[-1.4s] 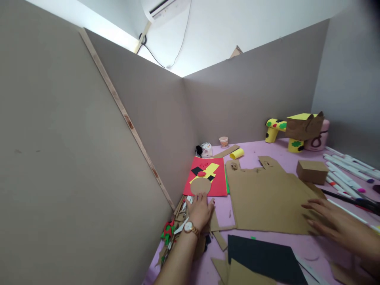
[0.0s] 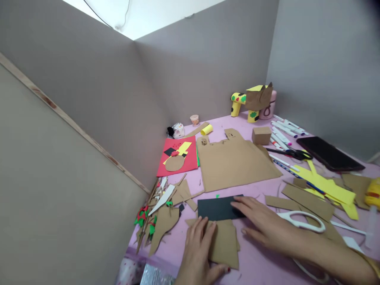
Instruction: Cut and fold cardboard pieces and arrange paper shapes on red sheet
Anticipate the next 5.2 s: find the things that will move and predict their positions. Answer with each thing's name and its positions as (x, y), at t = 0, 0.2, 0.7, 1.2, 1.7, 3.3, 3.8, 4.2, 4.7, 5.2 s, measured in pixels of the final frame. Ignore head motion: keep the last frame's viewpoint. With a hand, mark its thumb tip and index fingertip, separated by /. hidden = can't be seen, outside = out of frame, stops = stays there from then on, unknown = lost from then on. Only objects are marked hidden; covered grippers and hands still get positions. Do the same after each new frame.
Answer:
black paper rectangle: (220, 208) (219, 210) (230, 195) (190, 173) (186, 164) stops
stack of cardboard rectangles: (220, 242) (223, 247) (217, 235) (215, 234) (215, 239) (223, 226) (228, 221) (231, 218) (236, 214) (256, 190)
white scissors: (292, 222) (292, 222) (292, 222) (292, 222) (292, 222) (288, 224) (281, 213) (301, 193) (310, 201) (310, 201)
left hand: (225, 268)/(216, 224) (229, 274)/(216, 228) (213, 243)/(206, 219) (189, 170)/(190, 167) (205, 264)/(190, 224) (213, 213)/(205, 203) unknown
right hand: (248, 230)/(231, 208) (242, 220)/(228, 203) (244, 195)/(242, 203) (228, 201)/(224, 203) (235, 258)/(214, 209) (288, 236)/(273, 212) (298, 226)/(275, 210) (312, 205)/(297, 195) (249, 223)/(240, 206) (269, 197)/(270, 190)

